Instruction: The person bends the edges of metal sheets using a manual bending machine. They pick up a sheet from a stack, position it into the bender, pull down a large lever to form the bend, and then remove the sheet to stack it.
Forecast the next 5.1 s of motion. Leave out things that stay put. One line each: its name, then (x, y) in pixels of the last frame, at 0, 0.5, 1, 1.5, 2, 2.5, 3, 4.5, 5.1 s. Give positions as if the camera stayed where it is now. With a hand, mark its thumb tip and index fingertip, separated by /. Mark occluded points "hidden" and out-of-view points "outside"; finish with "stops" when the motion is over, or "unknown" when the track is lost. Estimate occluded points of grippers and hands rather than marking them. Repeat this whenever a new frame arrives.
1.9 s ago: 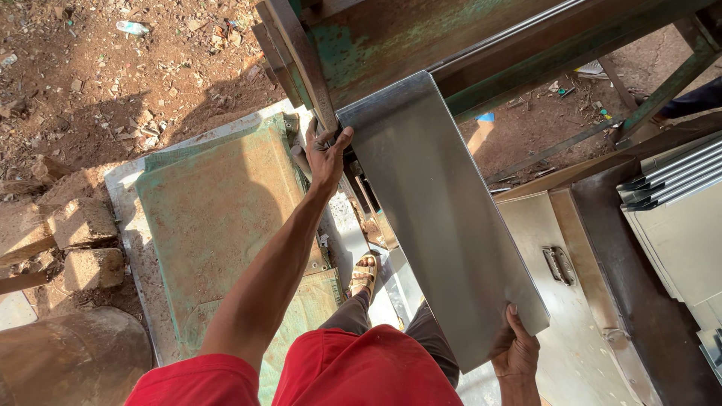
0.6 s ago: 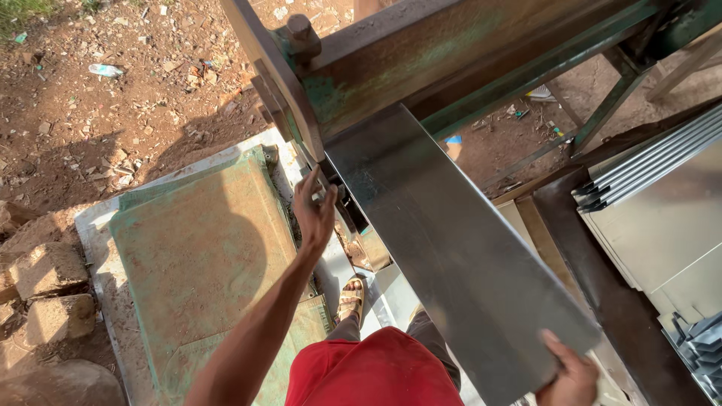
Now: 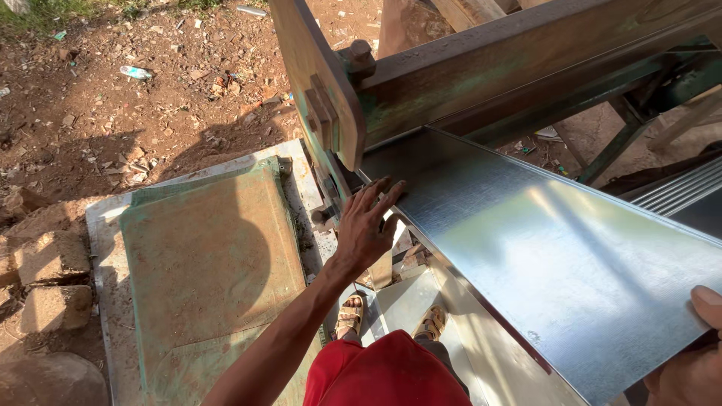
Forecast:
flanged metal sheet: (541, 248) (604, 155) outside outside outside hidden hidden hidden hidden
flanged metal sheet: (702, 214) (702, 214) (702, 214) (643, 271) (721, 326) (475, 279) (434, 267) (428, 259) (431, 260)
left hand: (395, 219)/(403, 183) (441, 201)/(438, 175) (653, 319)/(646, 298) (569, 252)/(578, 230) (516, 246)/(562, 248) (362, 215)/(349, 183) (347, 177)/(338, 169) (340, 174)/(341, 174) (337, 172)/(335, 180)
right hand: (682, 299)/(675, 289) (640, 255)/(645, 213) (653, 383)/(691, 381) outside outside (568, 372)/(548, 366) (489, 366)/(490, 350) (484, 357)/(492, 350) (486, 355)/(492, 346)

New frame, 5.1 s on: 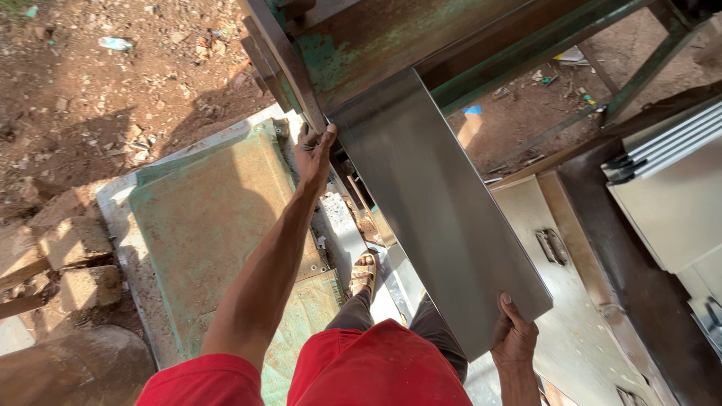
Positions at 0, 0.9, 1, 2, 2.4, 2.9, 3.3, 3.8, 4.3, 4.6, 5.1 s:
flanged metal sheet: (438, 209) (513, 188) (557, 162) outside outside stops
flanged metal sheet: (675, 205) (675, 205) (675, 205) (675, 205) (705, 163) (533, 222) (472, 232) (439, 228) (430, 216) stops
left hand: (329, 130)/(329, 138) (383, 167)/(387, 121) (388, 151)/(392, 110) (580, 166)/(600, 139) (641, 164)/(654, 157) (469, 220)/(506, 214) (352, 172)/(328, 144) (338, 151)/(316, 135) (333, 139)/(317, 132) stops

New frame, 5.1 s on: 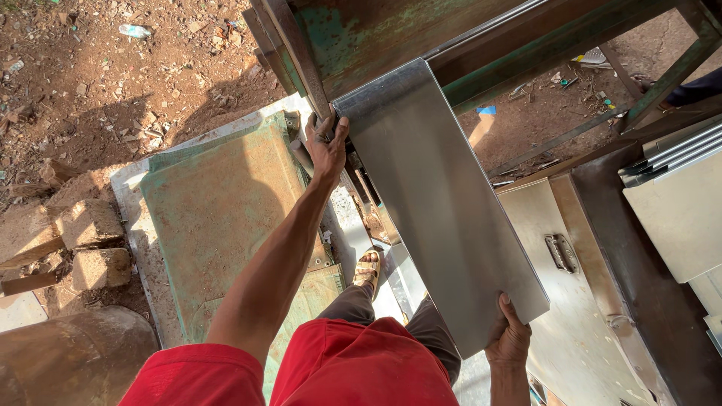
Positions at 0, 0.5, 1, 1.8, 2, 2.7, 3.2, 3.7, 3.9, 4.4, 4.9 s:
flanged metal sheet: (440, 203) (440, 204) (441, 204) (546, 146) outside outside outside stops
flanged metal sheet: (681, 218) (681, 218) (681, 218) (681, 218) (681, 218) (681, 218) (688, 176) (574, 228) (525, 221) (450, 232) (437, 226)
left hand: (345, 120)/(336, 118) (345, 120)/(337, 116) (342, 122)/(333, 115) (374, 145)/(373, 111) (375, 136)/(376, 125) (612, 187)/(631, 144) (645, 162)/(648, 155) (489, 225)/(526, 222) (440, 221)/(470, 216) (348, 151)/(331, 137) (342, 144)/(331, 138)
right hand: (504, 297)/(509, 287) (504, 297)/(509, 286) (513, 297)/(514, 289) (715, 158)/(631, 134) (426, 190)/(452, 126) outside outside outside (658, 318)/(647, 303) (530, 322)/(527, 310) (513, 317)/(514, 307)

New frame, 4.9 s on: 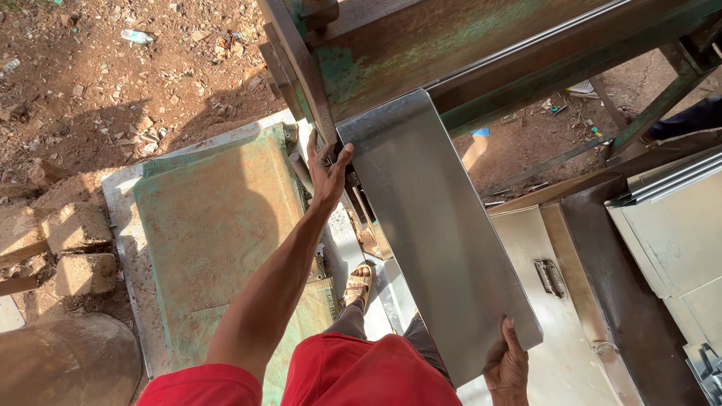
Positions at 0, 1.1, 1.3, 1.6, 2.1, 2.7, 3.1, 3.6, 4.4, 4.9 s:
flanged metal sheet: (438, 231) (432, 224) (432, 224) (437, 228) (540, 230) (569, 86) outside outside outside outside
flanged metal sheet: (677, 235) (677, 235) (677, 235) (677, 235) (677, 235) (677, 235) (677, 235) (651, 200) (568, 255) (465, 241)
left hand: (349, 147)/(337, 142) (345, 145)/(336, 138) (344, 146)/(337, 137) (343, 146)/(339, 138) (352, 180)/(336, 145) (405, 156)/(414, 126) (711, 288)/(692, 264) (571, 180)/(576, 171) (453, 240)/(496, 234) (359, 184)/(348, 154)
right hand: (509, 322)/(509, 313) (500, 318)/(502, 309) (499, 318)/(500, 310) (503, 317)/(504, 309) (675, 295)/(668, 284) (554, 210)/(556, 174) (635, 316)/(668, 311) outside outside (546, 319)/(545, 309)

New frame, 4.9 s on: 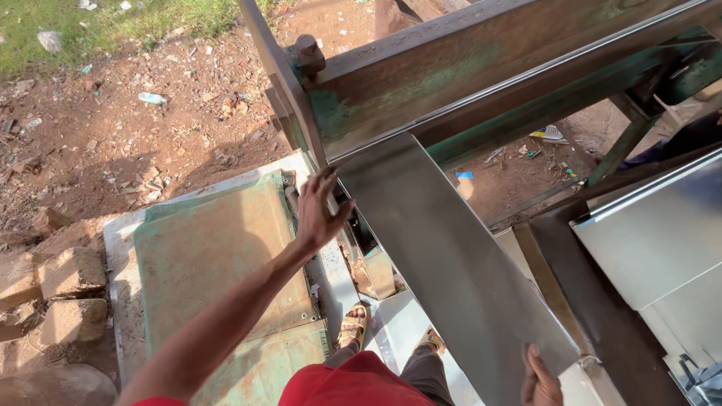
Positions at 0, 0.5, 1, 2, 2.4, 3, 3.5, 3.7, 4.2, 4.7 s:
flanged metal sheet: (453, 265) (434, 260) (428, 256) (424, 254) (425, 254) (527, 213) (522, 95) (586, 140) outside outside
left hand: (354, 207)/(345, 179) (353, 183)/(335, 166) (348, 179)/(336, 171) (345, 178)/(332, 172) (341, 176)/(331, 169) (366, 209)/(358, 171) (397, 185)/(402, 157) (502, 212)/(504, 200) (551, 227)/(578, 191) (579, 215)/(587, 211)
right hand: (535, 348)/(535, 339) (487, 352)/(486, 341) (480, 353)/(487, 340) (481, 348)/(484, 341) (481, 346)/(486, 340) (662, 256)/(659, 241) (576, 162)/(560, 134) (504, 233)/(541, 199) outside outside

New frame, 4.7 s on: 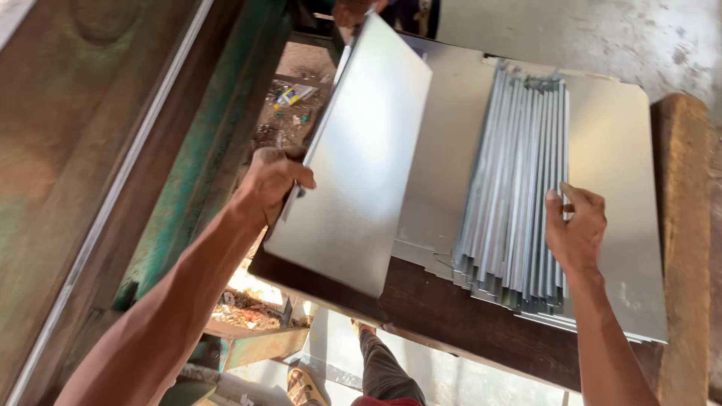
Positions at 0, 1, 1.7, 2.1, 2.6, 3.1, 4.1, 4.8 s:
flanged metal sheet: (352, 158) (300, 320) (245, 360) (239, 362) (233, 366) (230, 365) outside (212, 296)
left hand: (308, 185)/(312, 173) (132, 380)/(85, 385) (98, 375)/(102, 363) (97, 368)/(123, 361) (96, 370)/(104, 357) (93, 369)/(104, 356) outside/(50, 388) (289, 368)/(294, 332)
right hand: (549, 191)/(550, 192) (396, 342)/(400, 311) (386, 350)/(389, 325) (378, 358)/(380, 329) (378, 357)/(381, 332) (377, 355)/(380, 332) (264, 345)/(268, 319) outside/(298, 359)

